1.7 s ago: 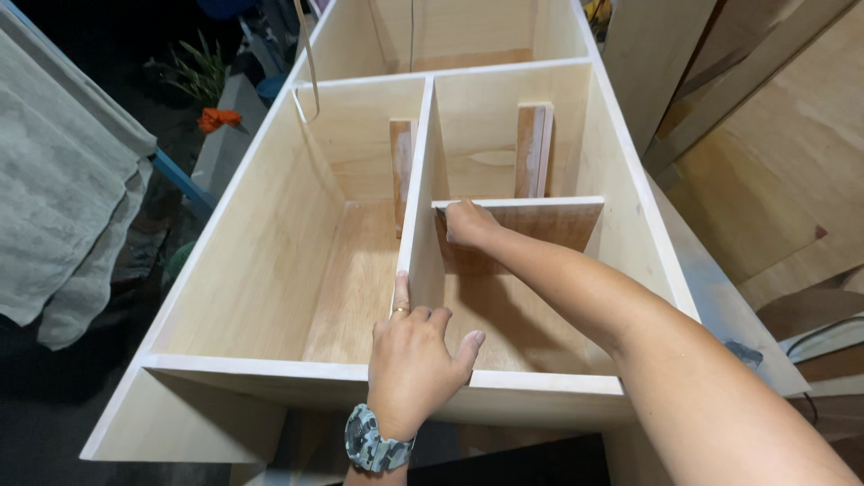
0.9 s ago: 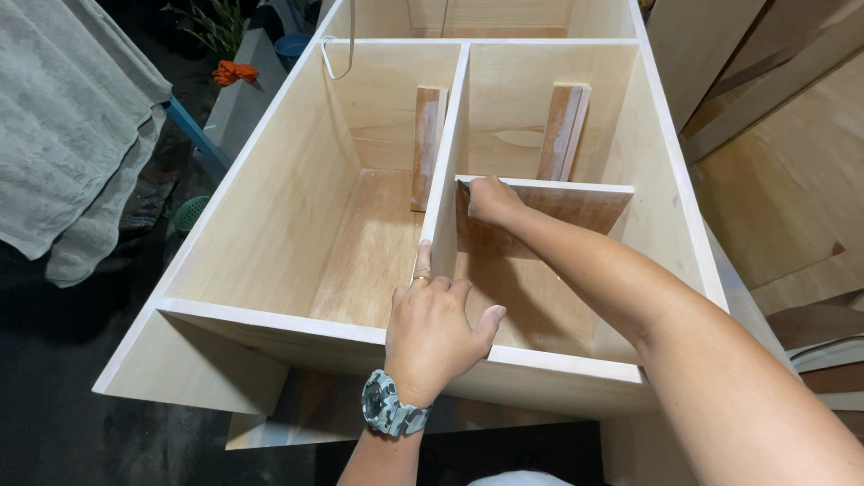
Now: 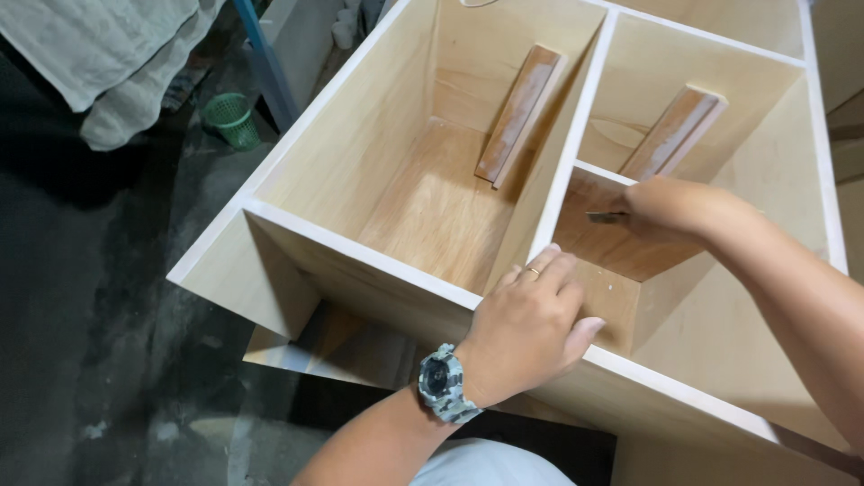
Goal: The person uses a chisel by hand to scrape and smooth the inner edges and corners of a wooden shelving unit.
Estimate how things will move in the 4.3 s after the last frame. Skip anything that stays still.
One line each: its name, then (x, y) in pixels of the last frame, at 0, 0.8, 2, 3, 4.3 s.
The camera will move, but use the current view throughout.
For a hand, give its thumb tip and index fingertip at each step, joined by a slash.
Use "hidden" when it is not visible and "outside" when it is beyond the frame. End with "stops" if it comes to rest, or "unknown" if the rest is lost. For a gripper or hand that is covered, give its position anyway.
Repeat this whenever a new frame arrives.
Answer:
chisel with green handle: (614, 217) (487, 230) (375, 205) (342, 161) (334, 157)
left hand: (599, 325)/(568, 305) (412, 301)/(407, 257) (236, 216)/(236, 211) (230, 197)/(242, 188) (229, 203)/(241, 194)
right hand: (629, 212)/(588, 221) (507, 249)/(504, 239) (373, 208)/(382, 215) (314, 174)/(312, 178) (302, 171)/(293, 172)

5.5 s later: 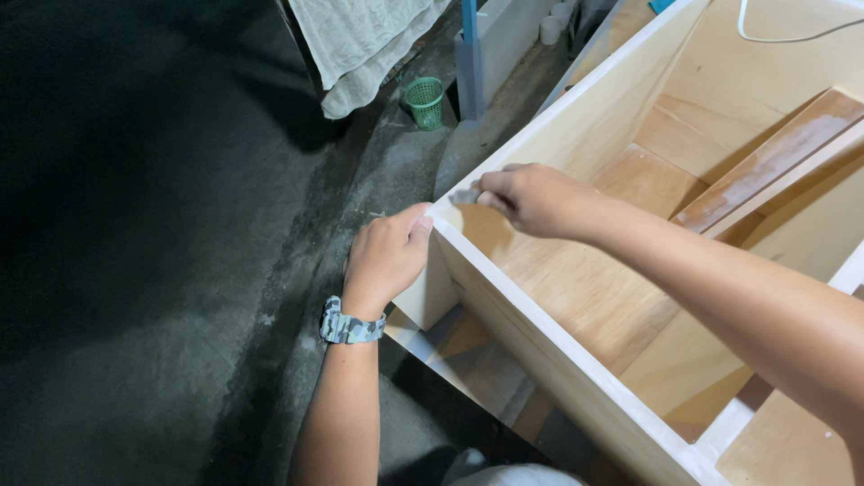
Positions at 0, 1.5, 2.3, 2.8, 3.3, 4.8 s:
chisel with green handle: (510, 194) (495, 226) (491, 226) (495, 222) (498, 225) (520, 206)
left hand: (424, 221)/(434, 212) (442, 242)/(440, 206) (441, 241)/(437, 212) (442, 241)/(435, 210) (447, 239)/(438, 210) (428, 246)/(431, 210)
right hand: (484, 198)/(480, 196) (482, 223)/(465, 224) (484, 227)/(465, 225) (485, 228)/(470, 228) (482, 228)/(475, 237) (505, 198)/(495, 199)

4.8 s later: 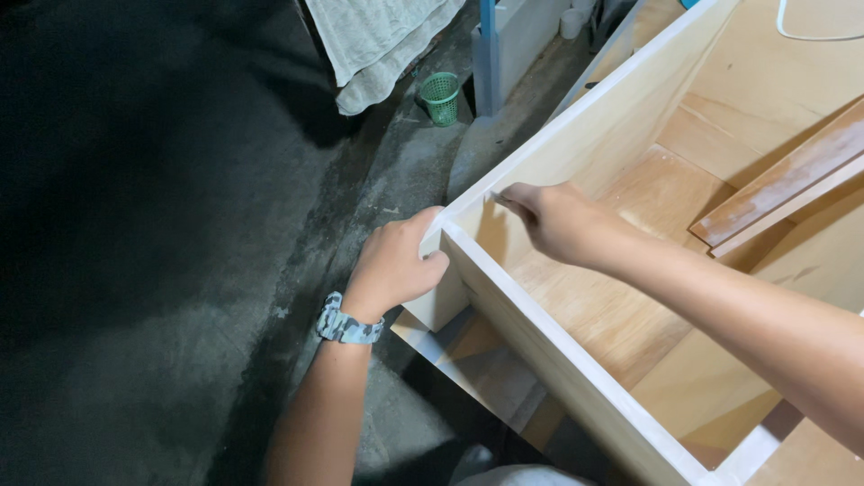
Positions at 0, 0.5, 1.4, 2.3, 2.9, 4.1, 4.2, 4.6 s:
chisel with green handle: (533, 213) (558, 251) (641, 289) (643, 295) (637, 299) (535, 241) stops
left hand: (437, 255)/(441, 216) (473, 220)/(437, 223) (433, 254)/(456, 234) (439, 211)/(452, 216) (448, 218)/(463, 221) (436, 211)/(440, 239) stops
right hand: (518, 205)/(507, 205) (541, 253)/(532, 240) (658, 310)/(642, 309) (725, 340)/(628, 292) (710, 341)/(663, 336) (515, 243)/(516, 258) (513, 242)/(518, 256) (505, 246)/(509, 259)

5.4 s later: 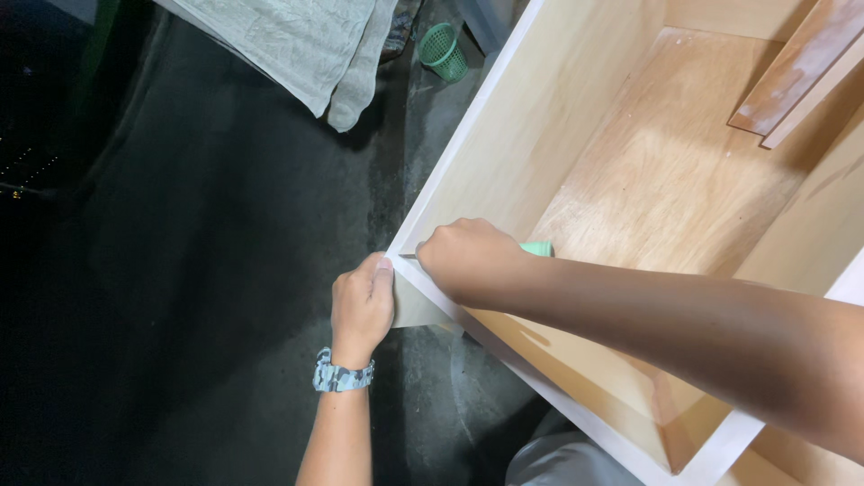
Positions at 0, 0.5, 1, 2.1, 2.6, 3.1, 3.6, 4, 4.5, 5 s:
chisel with green handle: (475, 252) (479, 254) (475, 256) (566, 337) outside outside outside outside outside outside
left hand: (381, 257)/(398, 270) (378, 261)/(396, 268) (380, 262)/(397, 266) (415, 268)/(416, 250) (434, 282)/(409, 277) (649, 443)/(616, 427) outside/(676, 448) (667, 481)/(656, 447) (622, 459)/(622, 431) (631, 452)/(637, 427)
right hand: (445, 263)/(450, 271) (452, 264)/(456, 273) (450, 267)/(452, 273) (520, 345)/(548, 339) outside outside outside outside (722, 483)/(721, 453) (766, 481)/(757, 457)

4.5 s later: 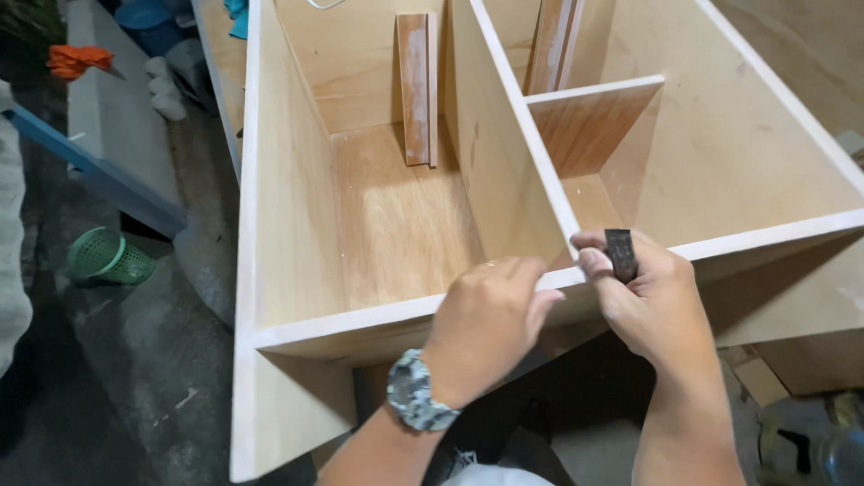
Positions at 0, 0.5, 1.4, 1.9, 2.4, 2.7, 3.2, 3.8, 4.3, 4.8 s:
chisel with green handle: (624, 267) (631, 271) (633, 273) (544, 320) (402, 347) (417, 311) (456, 286) (449, 155) (490, 127) (465, 105)
right hand: (597, 253)/(581, 246) (604, 239)/(590, 231) (622, 196)/(606, 198) (524, 244)/(523, 233) (404, 285)/(392, 297) (409, 252)/(421, 228) (439, 274)/(451, 286) (430, 146)/(455, 143) (482, 131)/(492, 133) (463, 119)/(462, 127)

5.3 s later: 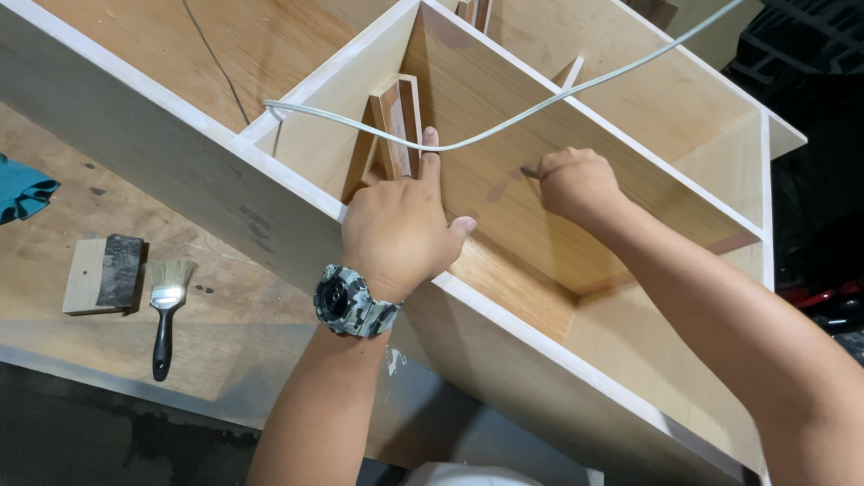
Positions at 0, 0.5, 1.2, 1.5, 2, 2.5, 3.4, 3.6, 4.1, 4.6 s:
chisel with green handle: (540, 173) (543, 173) (538, 189) (534, 194) (539, 194) (543, 196) (541, 193) (543, 194) (535, 193) (533, 189)
left hand: (466, 224)/(425, 132) (465, 227)/(423, 132) (468, 225)/(428, 129) (473, 225)/(433, 129) (475, 228)/(433, 127) (473, 230)/(432, 129) (473, 233)/(433, 136) (471, 233)/(428, 145) (470, 233)/(429, 158) (475, 231)/(432, 139)
right hand: (559, 189)/(553, 190) (565, 193)/(557, 192) (548, 206)/(541, 199) (545, 211)/(534, 193) (550, 212)/(544, 194) (560, 218)/(547, 196) (558, 210)/(542, 194) (558, 209)/(544, 195) (554, 213)/(533, 192) (543, 205)/(533, 199)

